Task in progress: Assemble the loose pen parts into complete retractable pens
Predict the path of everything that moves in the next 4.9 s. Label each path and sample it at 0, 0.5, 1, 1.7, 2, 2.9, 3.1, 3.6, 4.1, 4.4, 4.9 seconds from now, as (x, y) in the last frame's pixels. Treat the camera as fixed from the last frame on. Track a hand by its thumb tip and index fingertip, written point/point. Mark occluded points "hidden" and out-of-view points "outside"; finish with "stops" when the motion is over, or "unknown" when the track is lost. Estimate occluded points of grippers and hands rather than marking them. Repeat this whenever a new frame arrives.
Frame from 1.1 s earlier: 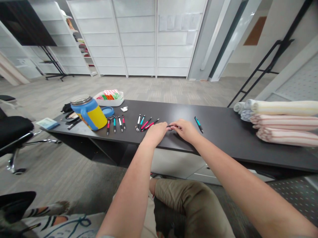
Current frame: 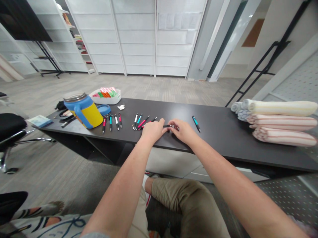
teal pen barrel with refill: (164, 126) (165, 125) (165, 124) (165, 126) (165, 124) (163, 118) (161, 118) (160, 116) (164, 120) stops
black pen grip tip: (171, 126) (170, 125) (171, 124) (173, 124) (176, 121) (175, 118) (175, 117) (172, 111) (178, 120) stops
left hand: (168, 129)/(161, 124) (167, 128)/(161, 124) (166, 128)/(162, 124) (167, 127)/(161, 125) (168, 125)/(161, 125) (162, 120)/(164, 120) (164, 119)/(162, 119) (160, 118)/(159, 121) (163, 122)/(161, 123) stops
right hand: (168, 128)/(167, 126) (169, 127)/(167, 126) (167, 128)/(167, 124) (173, 125)/(172, 126) (178, 122)/(177, 123) (180, 116)/(180, 120) (169, 118)/(174, 119) (168, 112)/(168, 113) (171, 120)/(171, 121) stops

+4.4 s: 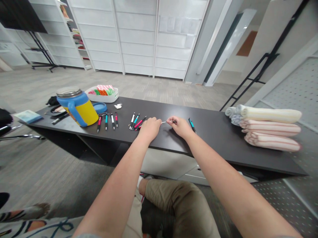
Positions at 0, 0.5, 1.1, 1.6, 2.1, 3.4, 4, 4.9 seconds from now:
black pen grip tip: (174, 122) (174, 122) (172, 123) (171, 118) (169, 120) (168, 123) (168, 124) (166, 125)
right hand: (168, 121)/(167, 122) (168, 122)/(167, 123) (165, 123)/(165, 123) (171, 118)/(170, 119) (167, 123)/(167, 121) (167, 123)/(169, 128) (167, 124)/(168, 127) (166, 124)/(167, 130)

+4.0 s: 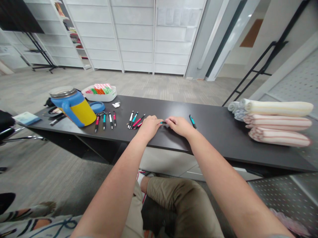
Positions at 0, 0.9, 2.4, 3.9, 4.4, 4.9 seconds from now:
turquoise retractable pen: (193, 121) (193, 121) (171, 119) stops
teal retractable pen: (104, 121) (104, 121) hidden hidden (121, 119) (118, 120)
white retractable pen: (110, 120) (110, 120) (123, 116) hidden (125, 119) (125, 119)
red retractable pen: (114, 118) (114, 118) (123, 118) (128, 119) stops
left hand: (161, 124)/(163, 122) (161, 125)/(163, 125) (123, 121)/(120, 119) unknown
right hand: (166, 122)/(167, 125) (165, 122)/(167, 128) (177, 122)/(176, 121) (176, 121)/(179, 120) stops

